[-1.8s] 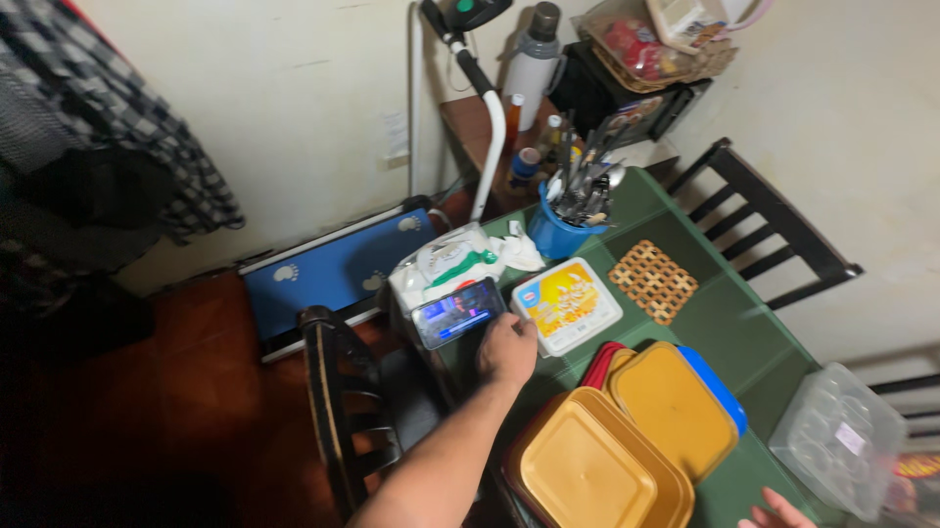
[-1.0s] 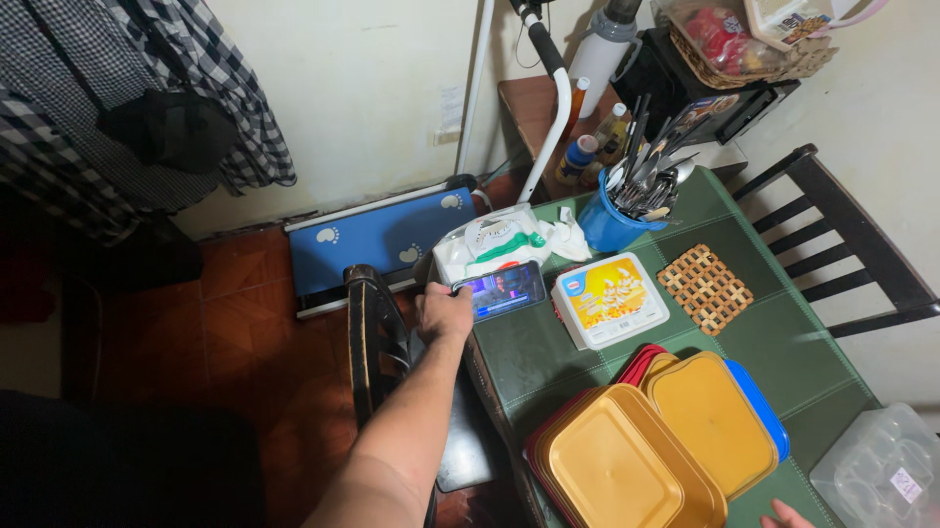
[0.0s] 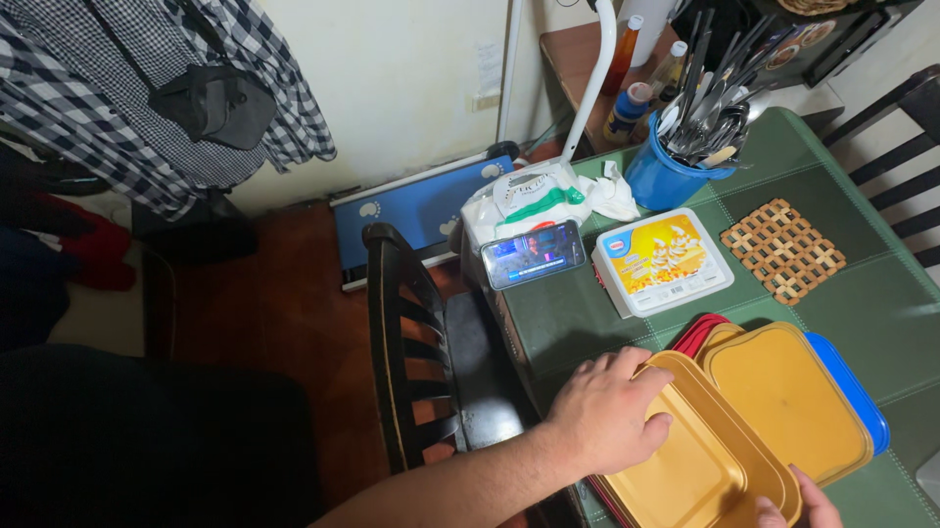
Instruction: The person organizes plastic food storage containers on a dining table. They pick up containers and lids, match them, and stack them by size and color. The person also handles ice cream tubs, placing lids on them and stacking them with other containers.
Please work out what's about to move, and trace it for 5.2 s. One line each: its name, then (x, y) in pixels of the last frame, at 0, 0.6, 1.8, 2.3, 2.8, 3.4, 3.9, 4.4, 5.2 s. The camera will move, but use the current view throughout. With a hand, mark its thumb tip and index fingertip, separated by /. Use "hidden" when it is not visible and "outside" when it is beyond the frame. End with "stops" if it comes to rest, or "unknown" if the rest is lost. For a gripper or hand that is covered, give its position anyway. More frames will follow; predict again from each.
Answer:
gold plastic ice cream tub: (693, 452) (710, 467) (702, 486) (675, 444) (686, 449) (706, 439) (718, 439) (712, 442) (696, 450)
gold cookies and cream lid: (786, 403) (786, 403) (786, 403) (805, 443) (764, 492) (748, 467) (721, 385) (715, 424) (725, 512)
blue Nestle ice cream lid: (848, 390) (848, 390) (848, 390) (848, 390) (793, 514) outside stops
plain gold plastic lid: (723, 342) (723, 342) (723, 342) (723, 342) (723, 342) (723, 342) (873, 410) (856, 447) outside
left hand: (663, 425)/(663, 375) (669, 420)/(666, 383) (618, 394)/(634, 353) (593, 386)/(606, 335) (597, 387)/(611, 340) (604, 388)/(612, 341) (610, 391)/(620, 343) (600, 388)/(621, 351) (612, 344)/(606, 327)
right hand: (765, 497)/(789, 480) (774, 498)/(797, 474) (814, 481)/(815, 476) (753, 425)/(800, 408) (800, 438)/(849, 431) (782, 447)/(832, 448) (760, 356)/(768, 350) (748, 417)/(750, 399) outside

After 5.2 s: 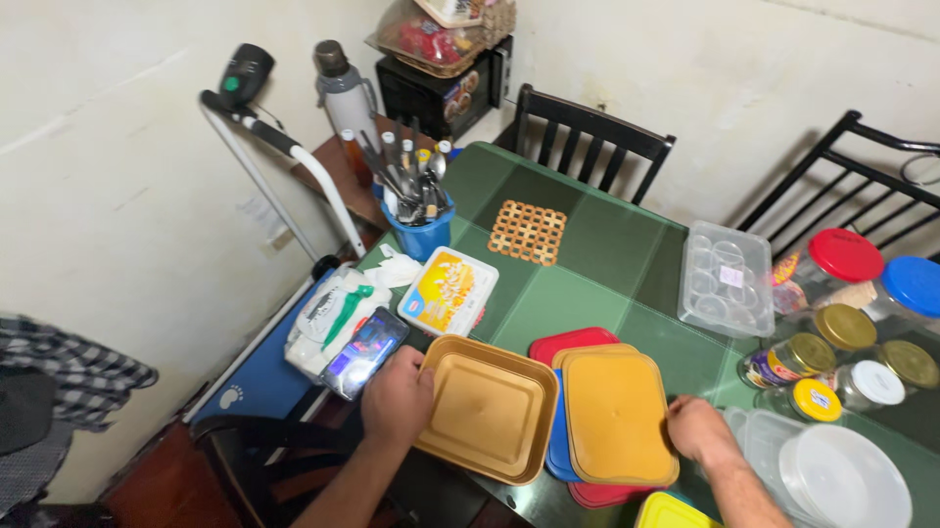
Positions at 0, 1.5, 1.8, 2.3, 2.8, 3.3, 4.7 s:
gold plastic ice cream tub: (485, 408) (499, 390) (491, 377) (503, 387) (567, 391) (639, 413) (697, 328)
gold cookies and cream lid: (618, 417) (610, 418) (593, 423) (605, 395) (666, 352) (653, 397) (713, 315)
left hand: (431, 367)/(420, 358) (437, 364)/(442, 368) (422, 380)/(425, 383) (433, 394)/(422, 376) (501, 376)/(486, 348) (525, 354)/(532, 325) (682, 468)/(641, 343)
right hand: (669, 410)/(669, 411) (648, 431)/(662, 424) (647, 406)/(652, 409) (656, 388)/(663, 389) (696, 448)/(704, 426) (808, 443)/(787, 384) (719, 414)/(723, 359)

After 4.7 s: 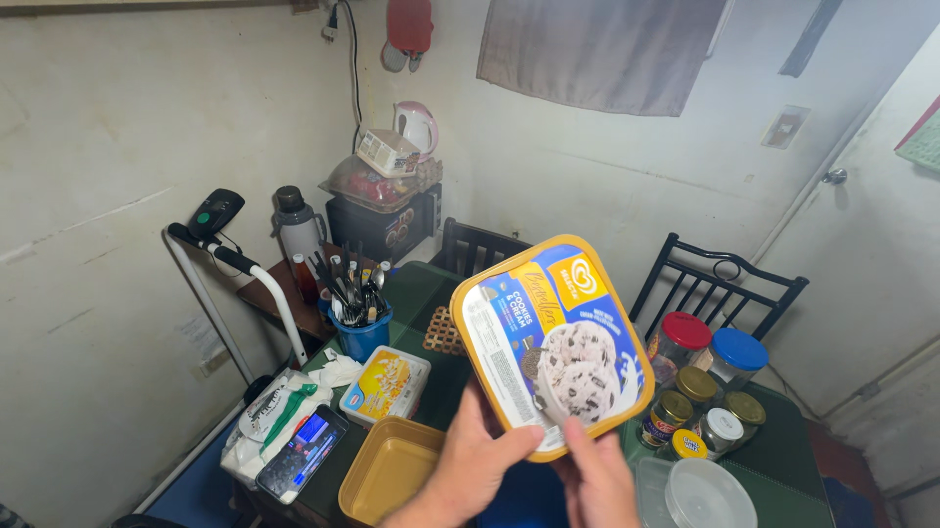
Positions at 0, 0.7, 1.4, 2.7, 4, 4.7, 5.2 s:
gold plastic ice cream tub: (549, 359) (575, 394) (571, 407) (562, 429) (559, 402) (564, 398) (550, 394)
gold cookies and cream lid: (552, 346) (572, 413) (567, 457) (559, 468) (553, 454) (560, 417) (552, 388)
left hand: (536, 435)/(514, 369) (496, 474)/(502, 383) (505, 465)/(495, 339) (552, 479)/(560, 371) (494, 443)/(483, 331) (488, 449)/(463, 370) (493, 411)/(491, 402)
right hand: (575, 421)/(582, 390) (613, 470)/(615, 397) (604, 478)/(617, 383) (565, 482)/(571, 373) (612, 465)/(622, 377) (606, 418)/(609, 378) (609, 439)/(611, 418)

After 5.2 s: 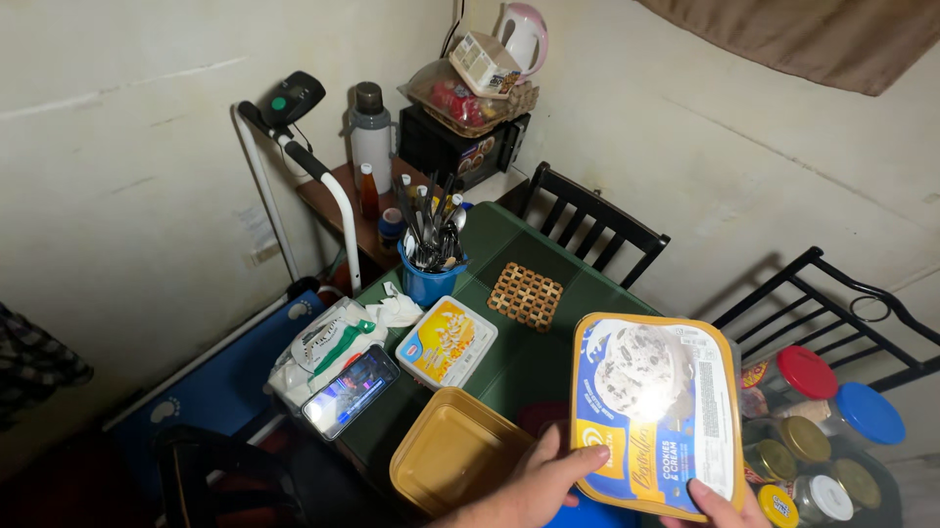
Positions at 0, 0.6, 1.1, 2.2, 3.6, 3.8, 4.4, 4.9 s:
gold plastic ice cream tub: (651, 421) (617, 345) (547, 306) (581, 305) (604, 334) stops
gold cookies and cream lid: (655, 415) (622, 336) (550, 300) (585, 299) (606, 318) stops
gold plastic ice cream tub: (461, 456) (461, 456) (461, 456) (461, 456) (468, 474) (470, 473) (492, 428) (586, 463)
blue Nestle ice cream lid: (595, 513) (595, 513) (595, 513) (595, 513) (589, 512) (600, 500) (689, 432) (617, 453)
woven wooden trivet: (524, 295) (524, 295) (497, 273) (502, 280) stops
left hand: (602, 446)/(590, 421) (548, 464)/(542, 403) (531, 444)/(534, 433) (534, 450)/(534, 437) (420, 448)/(409, 442) (424, 443)/(410, 442) (440, 402)/(428, 404) (526, 418)/(530, 399)
right hand: (700, 485)/(703, 456) (638, 368)/(636, 369) (554, 328)/(556, 334) (567, 341)/(578, 316) (648, 490)/(649, 484) (667, 475)/(669, 482) (751, 525)/outside outside

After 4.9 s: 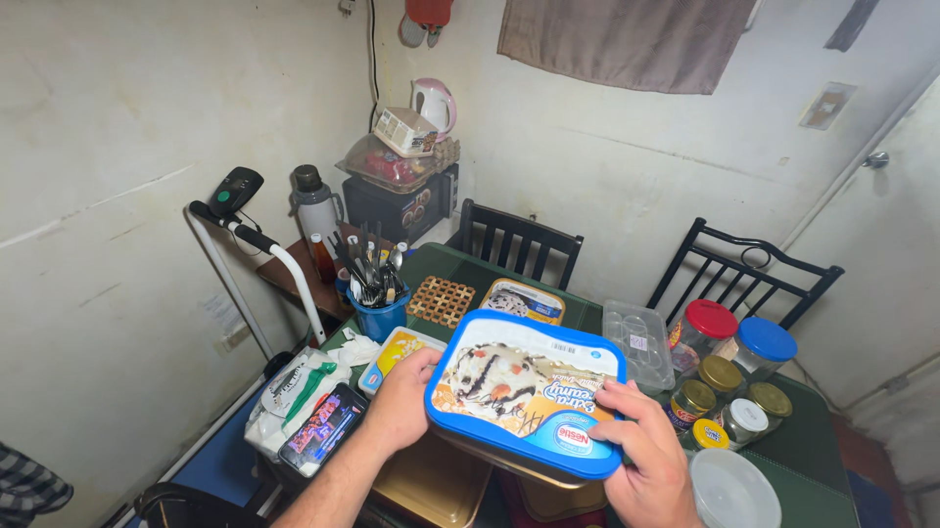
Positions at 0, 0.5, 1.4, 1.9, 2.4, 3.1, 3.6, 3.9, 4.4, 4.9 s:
gold plastic ice cream tub: (517, 417) (534, 393) (559, 383) (583, 401) (559, 408) (597, 397) (580, 408) (603, 416) stops
blue Nestle ice cream lid: (526, 392) (535, 377) (562, 370) (556, 395) (530, 399) (576, 419) (577, 436) (603, 443) (616, 447) (624, 448)
left hand: (451, 381)/(454, 368) (457, 367)/(462, 355) (492, 382)/(484, 339) (484, 402)/(474, 366) (465, 419)/(450, 389) (519, 437)/(509, 336) (515, 435)/(504, 346) (542, 449)/(532, 350) (531, 459)/(521, 347) (590, 441)/(596, 355)
right hand: (589, 440)/(597, 427) (646, 435)/(652, 363) (642, 393)/(646, 359) (644, 417)/(634, 366) (619, 418)/(613, 380) (648, 464)/(674, 368) (648, 458)/(673, 369) (670, 469)/(693, 380) (659, 479)/(679, 372) (632, 458)/(632, 362)

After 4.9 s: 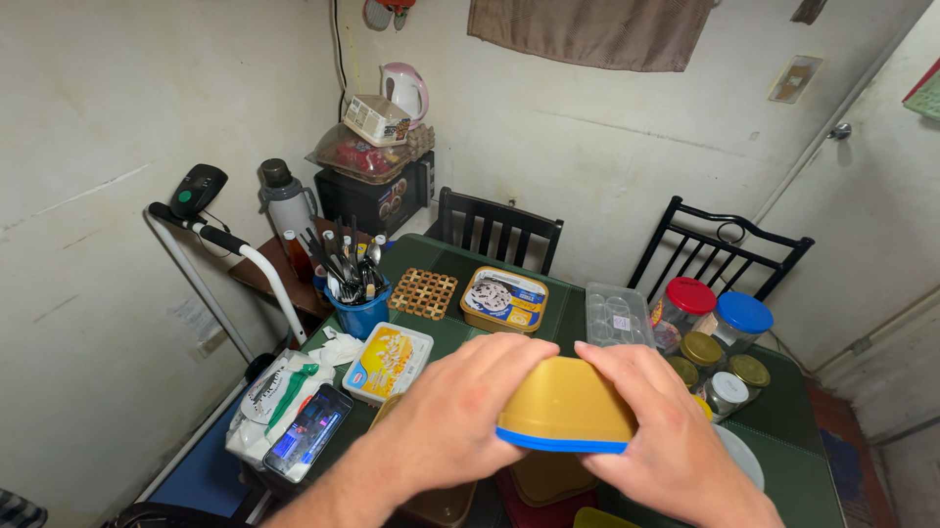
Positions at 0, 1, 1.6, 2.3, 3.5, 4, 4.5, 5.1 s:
gold plastic ice cream tub: (502, 309) (502, 309) (502, 309) (502, 309) (505, 311) (547, 255) (548, 278) (517, 269)
gold cookies and cream lid: (504, 298) (504, 298) (504, 298) (504, 298) (506, 303) (555, 251) (552, 274) (519, 265)
gold plastic ice cream tub: (567, 400) (547, 394) (568, 408) (474, 423) (415, 318) (481, 273) (500, 310) (496, 308)
blue Nestle ice cream lid: (564, 441) (549, 447) (574, 478) (474, 414) (415, 309) (484, 266) (500, 303) (491, 295)
left hand: (545, 431)/(546, 345) (498, 455)/(491, 353) (482, 481)/(481, 374) (425, 460)/(417, 411) (387, 331)/(357, 322) (464, 272)/(452, 264) (470, 308)/(455, 304) (487, 286)/(482, 283)
right hand: (590, 441)/(585, 348) (607, 461)/(605, 365) (647, 493)/(645, 380) (532, 442)/(518, 421) (537, 330)/(530, 338) (593, 283)/(585, 289) (593, 294)/(587, 303) (547, 238)/(560, 223)

